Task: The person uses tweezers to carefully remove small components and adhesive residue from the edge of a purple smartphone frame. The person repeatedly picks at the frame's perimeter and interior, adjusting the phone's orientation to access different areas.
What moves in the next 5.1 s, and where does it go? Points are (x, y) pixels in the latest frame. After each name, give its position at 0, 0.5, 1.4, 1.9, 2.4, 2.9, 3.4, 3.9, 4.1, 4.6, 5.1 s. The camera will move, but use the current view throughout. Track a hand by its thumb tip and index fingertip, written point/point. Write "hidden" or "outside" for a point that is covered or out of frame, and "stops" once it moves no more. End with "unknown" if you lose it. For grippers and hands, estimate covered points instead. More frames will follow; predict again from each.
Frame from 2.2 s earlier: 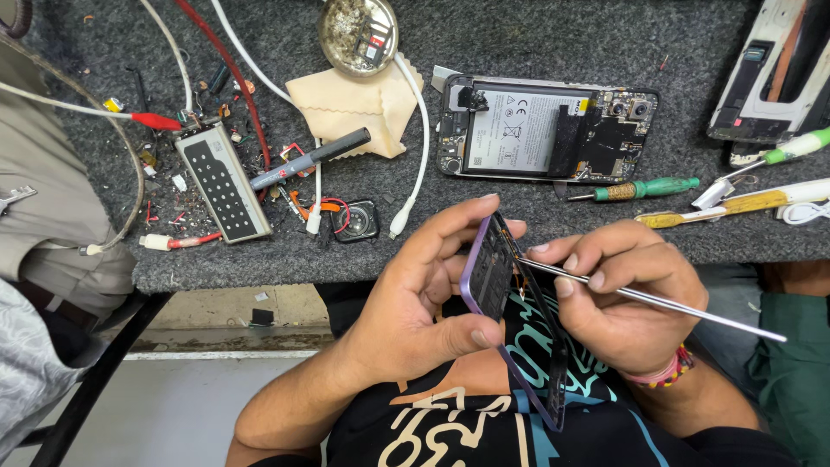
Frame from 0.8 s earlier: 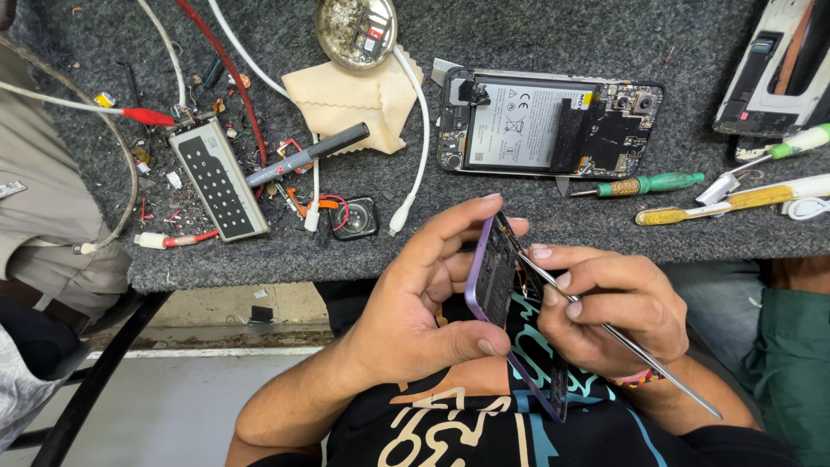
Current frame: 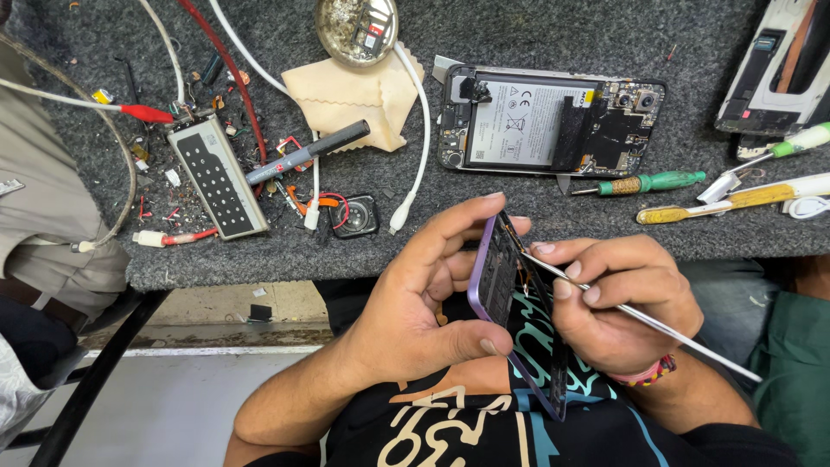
metal tweezers: (638, 315) (637, 318) (625, 335) (633, 316) (618, 313) (608, 315) (615, 311) (634, 288) (637, 272) (637, 282) (638, 284)
right hand: (553, 278)/(594, 286) (552, 279)/(592, 287) (544, 286)/(586, 296) (547, 275)/(589, 282) (536, 266)/(577, 276) (533, 270)/(575, 279) (535, 265)/(578, 276) (551, 251)/(589, 261) (554, 249)/(591, 259) (554, 253)/(592, 263) (560, 254)/(595, 266)

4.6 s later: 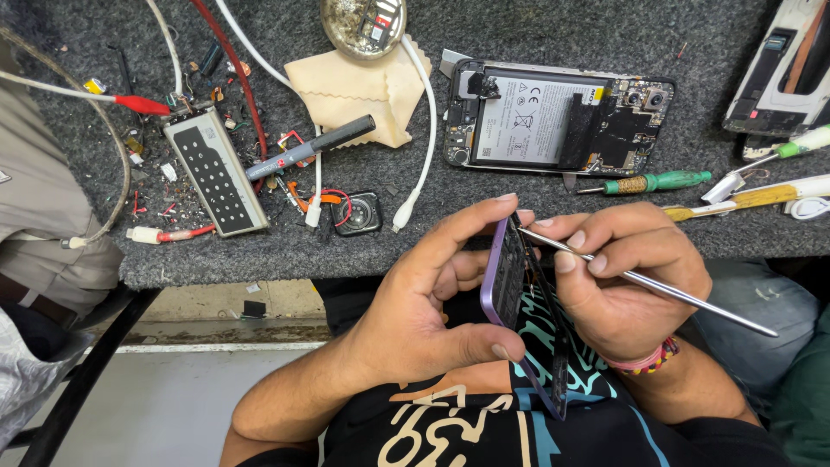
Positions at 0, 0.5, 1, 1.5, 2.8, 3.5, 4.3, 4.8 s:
metal tweezers: (646, 282) (647, 284) (644, 288) (641, 292) (635, 303) (634, 304) (641, 294) (643, 295)

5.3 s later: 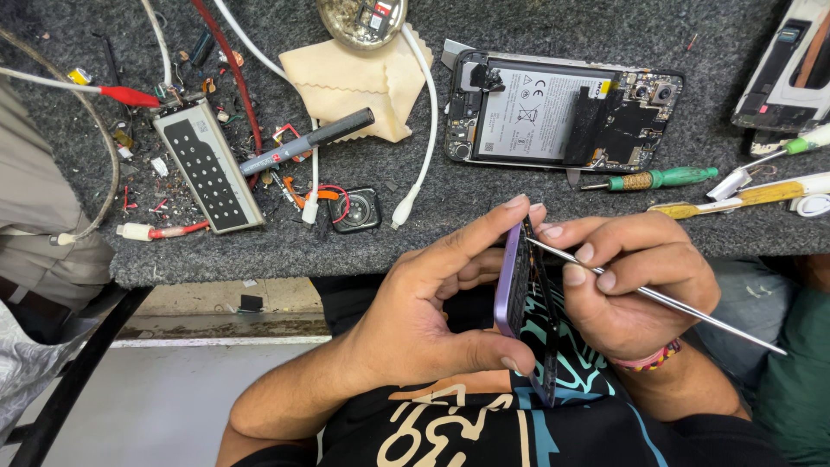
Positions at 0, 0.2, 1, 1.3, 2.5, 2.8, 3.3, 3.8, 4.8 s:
metal tweezers: (655, 296) (658, 301) (644, 325) (643, 326) (652, 321) (649, 325) (656, 317) (664, 305) (719, 307)
right hand: (570, 263)/(613, 275) (572, 262)/(612, 277) (557, 275)/(599, 290) (560, 278)/(605, 294) (564, 274)/(607, 289) (561, 272)/(610, 287) (567, 267)/(613, 284) (569, 259)/(609, 277) (636, 268)/(658, 259)

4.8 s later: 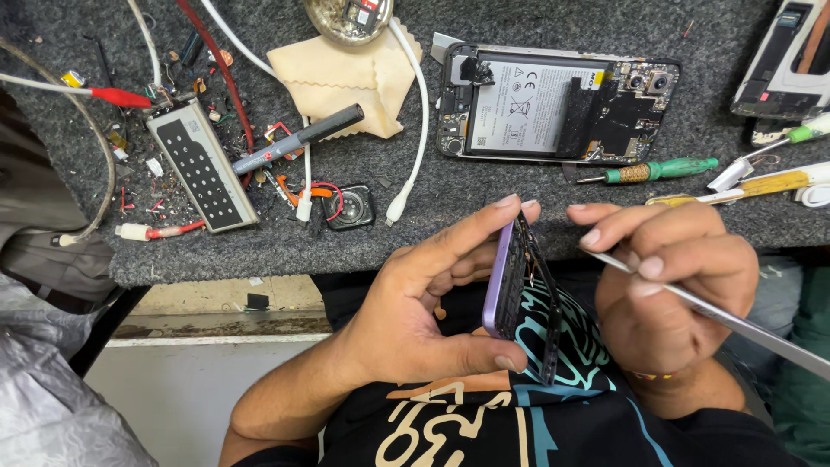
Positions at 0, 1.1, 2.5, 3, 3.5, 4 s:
purple smartphone frame: (519, 296) (522, 299) (505, 339) (513, 323) (511, 310) (510, 308)
metal tweezers: (707, 309) (580, 240) (550, 420) (623, 389) (697, 357) (603, 347)
left hand: (513, 368)/(502, 212) (522, 380)/(515, 222) (508, 335)/(503, 313) (495, 320)/(478, 303) (490, 280)/(469, 263) (492, 264)/(470, 251)
right hand: (625, 271)/(646, 262) (540, 246)/(541, 218) (526, 340)/(557, 334) (626, 340)/(623, 320) (600, 320)/(638, 322) (530, 311)/(562, 313)

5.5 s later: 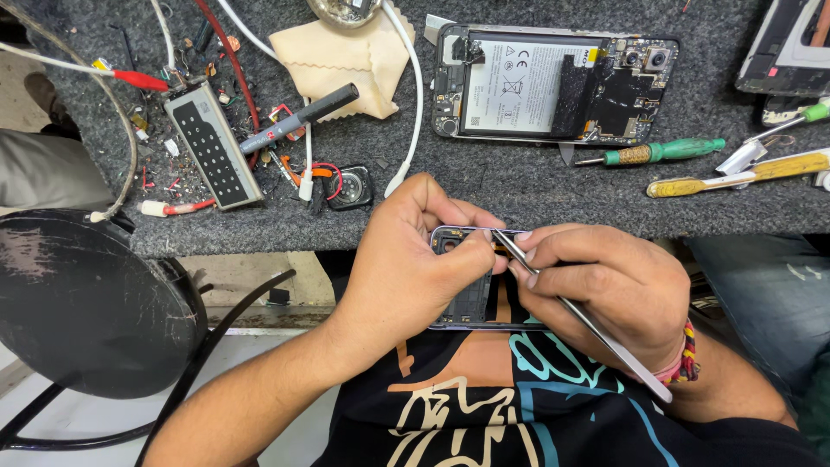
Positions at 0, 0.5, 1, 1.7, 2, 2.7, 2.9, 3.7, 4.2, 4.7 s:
metal tweezers: (582, 315) (583, 316) (593, 317) (609, 309) (602, 306) (581, 318) (570, 323) (575, 330) (588, 330) (596, 328)
left hand: (486, 233)/(456, 222) (488, 233)/(458, 223) (496, 240)/(462, 225) (495, 235)/(452, 220) (491, 230)/(455, 212) (493, 235)/(474, 218) (499, 240)/(493, 220) (501, 245)/(494, 234) stops
right hand: (511, 280)/(538, 279) (511, 280)/(539, 280) (515, 282)/(541, 279) (531, 272)/(560, 272) (526, 267)/(553, 270) (512, 271)/(543, 275) (509, 275)/(534, 282) (512, 278)/(542, 288) (515, 277)/(544, 285) (516, 277)/(547, 283)

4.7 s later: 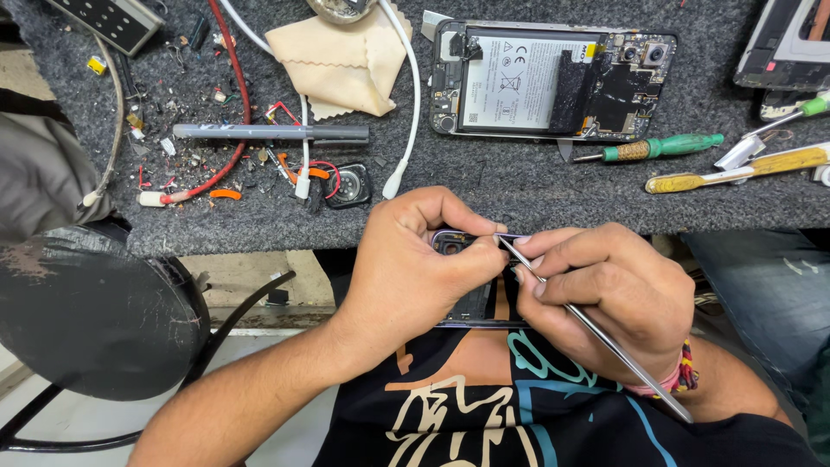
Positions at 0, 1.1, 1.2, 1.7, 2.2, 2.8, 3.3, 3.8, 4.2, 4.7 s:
metal tweezers: (593, 328) (597, 315) (601, 311) (603, 306) (591, 318) (589, 320) (580, 321) stops
right hand: (512, 278)/(544, 284) (513, 263)/(549, 278) (516, 259)/(553, 275) (515, 255)/(552, 272) (509, 268)/(546, 279) stops

